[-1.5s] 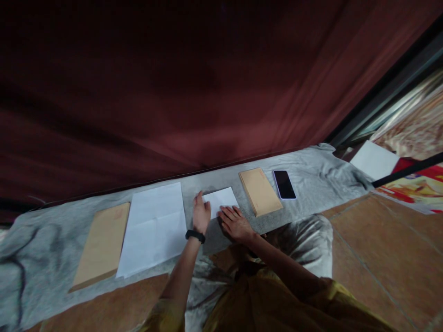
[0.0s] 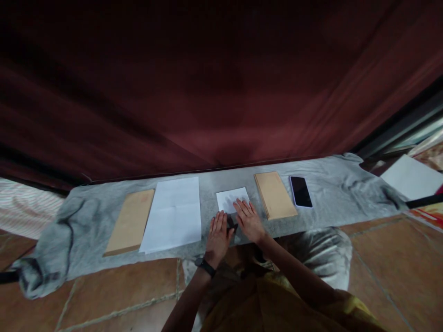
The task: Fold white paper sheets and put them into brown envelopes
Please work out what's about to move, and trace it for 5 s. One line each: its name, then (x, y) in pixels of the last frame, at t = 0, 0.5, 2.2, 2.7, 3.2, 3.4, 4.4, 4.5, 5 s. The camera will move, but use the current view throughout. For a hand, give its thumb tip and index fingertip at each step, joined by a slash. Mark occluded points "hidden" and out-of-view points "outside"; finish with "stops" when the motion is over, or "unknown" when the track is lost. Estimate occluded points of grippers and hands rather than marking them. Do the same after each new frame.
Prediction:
brown envelope: (132, 220) (133, 219) (127, 218) (124, 219) (89, 220) (125, 231) (189, 222) stops
left hand: (231, 229)/(227, 214) (131, 243)/(114, 241) (119, 240)/(108, 252) (110, 244)/(103, 250) (131, 241)/(124, 241) (162, 237)/(154, 231) (209, 236)/(201, 209) (208, 237)/(203, 207) (208, 237)/(209, 205)
right hand: (238, 217)/(234, 206) (237, 219)/(232, 209) (237, 219)/(232, 209) (236, 218)/(232, 208) (236, 218)/(232, 208) (237, 218)/(232, 208) (236, 220)/(231, 209) (236, 221)/(231, 210) (231, 225)/(222, 216)

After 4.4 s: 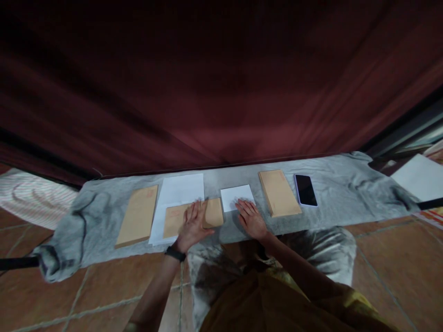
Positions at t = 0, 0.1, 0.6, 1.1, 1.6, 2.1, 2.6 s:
brown envelope: (193, 217) (193, 218) (194, 217) (193, 217) (198, 217) (202, 222) (204, 223)
left hand: (213, 231)/(205, 204) (212, 232)/(207, 203) (212, 231)/(212, 201) (211, 230)/(213, 202) (213, 233)/(216, 201) (219, 235)/(222, 204) (222, 235)/(224, 205)
right hand: (240, 216)/(235, 205) (240, 217)/(235, 206) (235, 221)/(226, 212) (222, 217)/(220, 216) (228, 221)/(227, 222) (231, 224)/(233, 224) (233, 221)/(237, 220)

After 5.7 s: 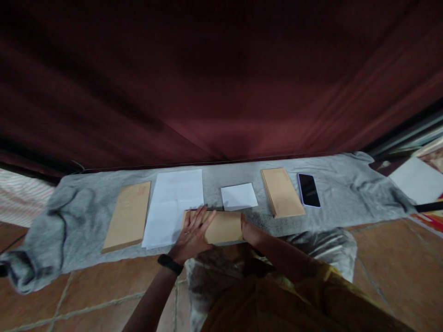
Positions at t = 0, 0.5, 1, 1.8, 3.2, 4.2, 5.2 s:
folded white paper sheet: (239, 196) (239, 196) (239, 196) (239, 196) (238, 195) (252, 209) (244, 211)
brown envelope: (213, 227) (211, 227) (207, 226) stops
left hand: (210, 243)/(214, 213) (217, 243)/(224, 213) (217, 239)/(223, 208) (216, 237)/(224, 207) (215, 238)/(220, 206) stops
right hand: (227, 221)/(228, 218) (234, 221)/(235, 215) (230, 214)/(228, 216) (259, 201)/(256, 196) (252, 196)/(252, 196) (265, 209)/(268, 212) (254, 212)/(254, 216)

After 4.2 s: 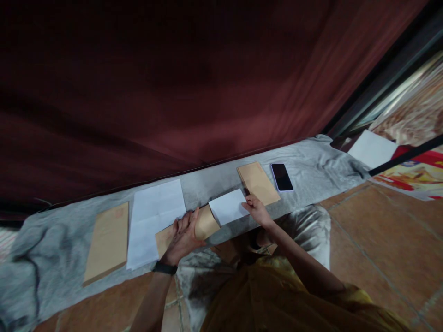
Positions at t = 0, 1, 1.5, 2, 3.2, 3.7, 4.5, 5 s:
folded white paper sheet: (229, 207) (225, 210) (219, 209) (218, 208) hidden hidden hidden hidden
brown envelope: (188, 231) (188, 232) (192, 230) (192, 230) (193, 230) (193, 233) (193, 233) (223, 200)
left hand: (203, 241)/(196, 210) (204, 241)/(198, 210) (205, 239)/(202, 208) (206, 240)/(203, 209) (206, 240)/(205, 211) (217, 239)/(218, 221) (218, 244)/(222, 226) (220, 239)/(220, 222)
right hand: (242, 203)/(246, 206) (235, 209)/(235, 213) (224, 217)/(222, 220) (223, 219)/(220, 220) (222, 223)/(220, 225) (230, 214)/(224, 214) (220, 215)/(219, 216) (239, 212)/(244, 214)

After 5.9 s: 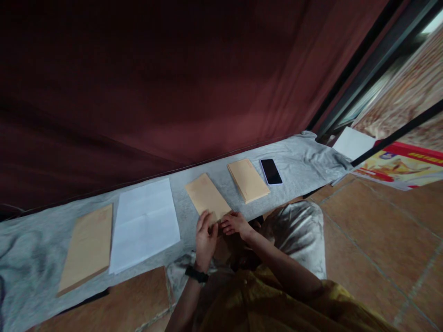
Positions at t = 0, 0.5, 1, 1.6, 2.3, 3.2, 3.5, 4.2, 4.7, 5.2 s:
left hand: (215, 225)/(212, 213) (217, 230)/(217, 219) (213, 227)/(215, 221) (212, 225)/(212, 220) (227, 235)/(227, 218) (225, 240)/(224, 222) (222, 239)/(221, 221) (221, 241)/(215, 223) (227, 234)/(222, 216) (221, 237)/(219, 219)
right hand: (223, 217)/(222, 223) (235, 222)/(229, 217) (228, 216)/(224, 215) (227, 213)/(225, 213) (227, 213)/(225, 212) (223, 233)/(216, 218) (223, 233)/(217, 218) (231, 226)/(225, 212) (231, 226)/(225, 212) (222, 234)/(216, 218)

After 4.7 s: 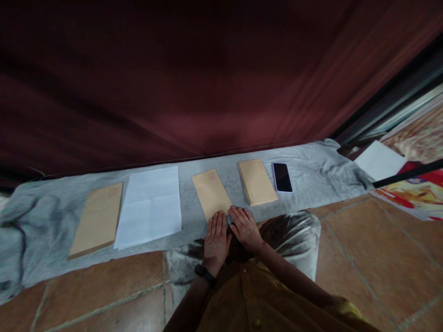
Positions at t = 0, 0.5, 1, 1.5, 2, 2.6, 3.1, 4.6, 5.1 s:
left hand: (227, 233)/(225, 215) (221, 235)/(222, 217) (222, 237)/(216, 219) (220, 238)/(213, 220) (219, 237)/(213, 221) (215, 240)/(213, 221) (222, 239)/(223, 220) (220, 239)/(217, 220) (220, 229)/(219, 216)
right hand: (232, 226)/(228, 211) (222, 232)/(218, 216) (229, 227)/(226, 213) (233, 225)/(231, 210) (235, 224)/(232, 210) (223, 233)/(219, 219) (228, 230)/(221, 218) (220, 232)/(215, 218) (228, 216)/(228, 202)

